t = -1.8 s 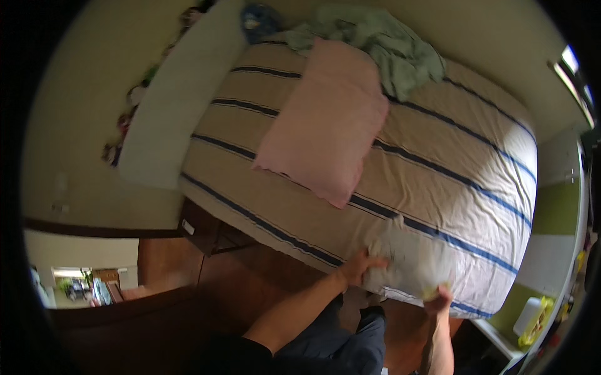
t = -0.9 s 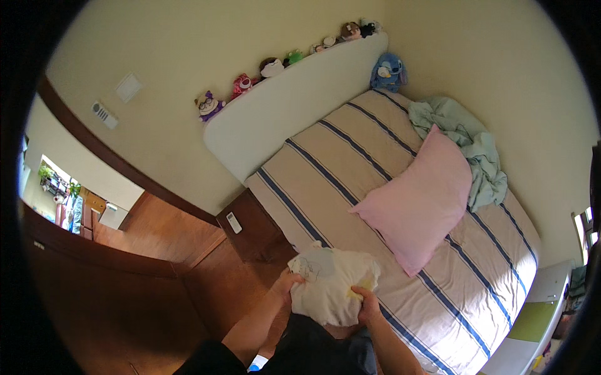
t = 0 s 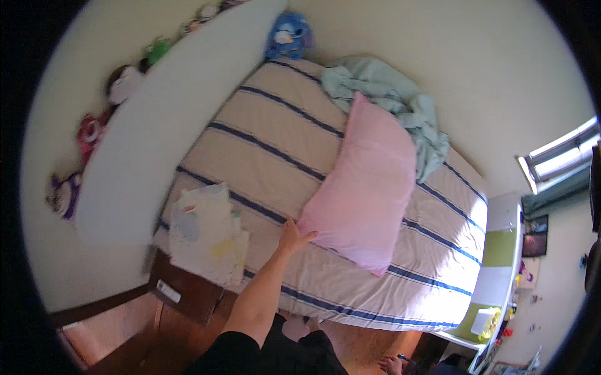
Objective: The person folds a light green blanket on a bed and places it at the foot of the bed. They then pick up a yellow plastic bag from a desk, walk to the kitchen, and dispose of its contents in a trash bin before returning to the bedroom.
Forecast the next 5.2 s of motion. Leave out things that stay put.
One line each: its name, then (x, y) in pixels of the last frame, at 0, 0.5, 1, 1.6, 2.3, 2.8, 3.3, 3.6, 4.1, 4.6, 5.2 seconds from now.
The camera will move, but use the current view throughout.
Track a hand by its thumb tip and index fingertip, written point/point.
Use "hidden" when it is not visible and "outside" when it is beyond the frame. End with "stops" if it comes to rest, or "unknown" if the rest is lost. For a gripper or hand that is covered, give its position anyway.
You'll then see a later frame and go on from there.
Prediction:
pink pillow: (366, 187) (360, 227) (330, 260) (249, 141) (274, 145) stops
light green blanket: (399, 101) (399, 101) (399, 101) (399, 101) (399, 101) (390, 117) (380, 213) (395, 260) (439, 305) (461, 293) (453, 305)
left hand: (314, 234)/(293, 219) (362, 279)/(352, 258) (303, 288)/(292, 254) (175, 128)/(168, 112) (339, 225)/(330, 206) (327, 230)/(323, 210) (320, 225)/(315, 211) (391, 306)/(384, 292) (432, 293)/(425, 290) (484, 322)/(480, 319) (525, 332)/(516, 318)
right hand: (381, 357)/(378, 356) (391, 304)/(387, 299) (377, 264)/(373, 256) (320, 150)/(328, 134) (389, 268)/(396, 254) (411, 180)/(414, 170) (403, 340)/(405, 326) (436, 354)/(430, 351) (518, 329)/(516, 327) (493, 320)/(495, 310) (468, 336)/(466, 317)

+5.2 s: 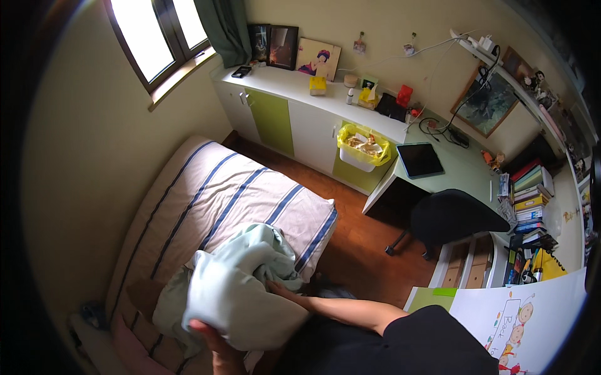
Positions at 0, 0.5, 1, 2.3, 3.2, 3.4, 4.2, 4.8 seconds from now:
light green blanket: (239, 291) (180, 266) (239, 266) (221, 271) (149, 257) (180, 269) (206, 279) (209, 291)
left hand: (190, 317)/(202, 282) (83, 241)/(73, 233) (178, 273)/(176, 264) (200, 264)/(174, 262) unknown
right hand: (264, 308)/(257, 281) (247, 269)/(243, 280) (252, 258)/(239, 253) (198, 247)/(191, 249) (244, 248)/(239, 238) (282, 259)/(278, 252) (254, 260)/(250, 262) (237, 291)/(232, 293)

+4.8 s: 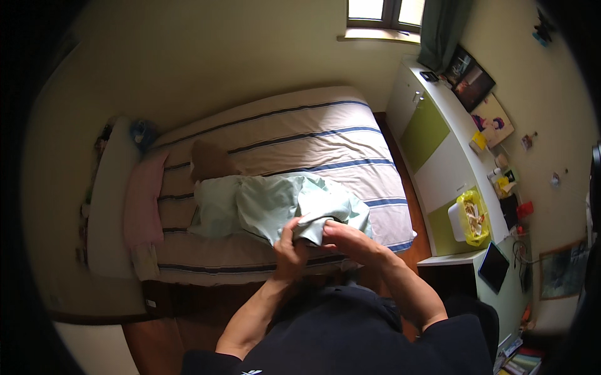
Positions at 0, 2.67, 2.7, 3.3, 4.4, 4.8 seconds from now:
light green blanket: (286, 208) (344, 101) (352, 110) (260, 238) (319, 204) (335, 201)
left hand: (298, 236)/(302, 219) (190, 101)/(182, 102) (215, 119)/(205, 113) (331, 234)/(315, 224) (262, 289)/(265, 289) (293, 220)/(264, 211)
right hand: (325, 231)/(315, 228) (557, 57)/(550, 53) (557, 56)/(550, 53) (365, 216)/(363, 206) (437, 138)/(441, 118) (485, 120)/(478, 87)

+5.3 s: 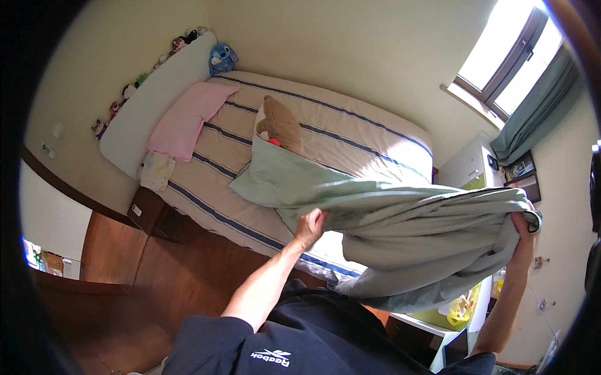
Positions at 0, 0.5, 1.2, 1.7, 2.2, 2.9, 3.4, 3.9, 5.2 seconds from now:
light green blanket: (390, 225) (406, 226) (329, 236) (361, 278) (373, 280) (385, 238) (352, 189) (320, 222) (361, 250)
left hand: (326, 215)/(321, 219) (332, 220)/(308, 210) (135, 171)/(133, 169) (300, 232)/(309, 230) (330, 245)/(329, 243) (314, 146)/(321, 153) (345, 217)/(343, 216) (325, 244)/(323, 239) (324, 252)/(334, 242)
right hand: (516, 214)/(518, 196) (558, 226)/(553, 213) (486, 288)/(493, 271) (483, 337)/(477, 337) (465, 367)/(459, 363) (484, 280)/(489, 270) (411, 246)/(424, 228) (389, 244)/(391, 233) (378, 300)/(375, 291)

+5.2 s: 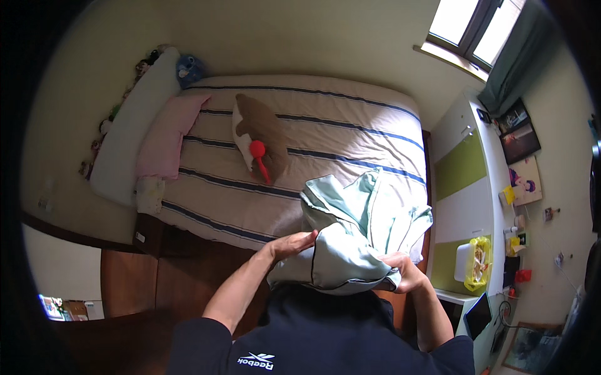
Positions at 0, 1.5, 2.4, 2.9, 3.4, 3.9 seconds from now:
light green blanket: (352, 234) (351, 232) (346, 213) (356, 212) stops
left hand: (317, 242)/(326, 230) (341, 287)/(339, 275) (346, 223)/(348, 215) (344, 229)/(344, 221) (336, 227)/(330, 228) (332, 226)/(327, 224)
right hand: (377, 286)/(372, 277) (350, 289)/(352, 275) (353, 224)/(353, 218) (343, 233)/(338, 229) (337, 233)/(332, 226) (338, 231)/(341, 225)

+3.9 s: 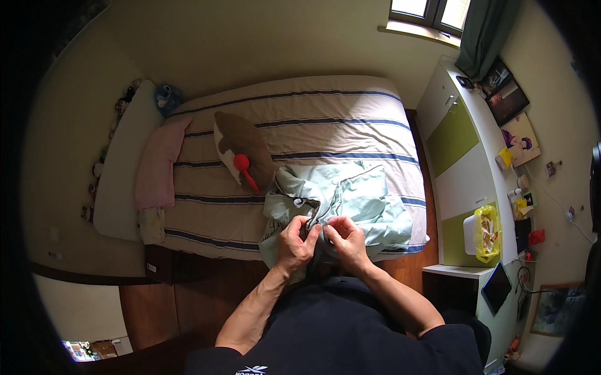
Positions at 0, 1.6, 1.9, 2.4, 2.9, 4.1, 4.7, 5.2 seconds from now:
light green blanket: (336, 210) (204, 221) (103, 275) (113, 320) (160, 302) (323, 245) (347, 209) (422, 67)
right hand: (324, 229)/(327, 222) (326, 193)/(325, 170) (219, 243)/(198, 204) (229, 313)/(214, 293) (290, 228)/(293, 222) (503, 213)/(504, 208) (510, 144)/(510, 136) (572, 125)/(574, 125)

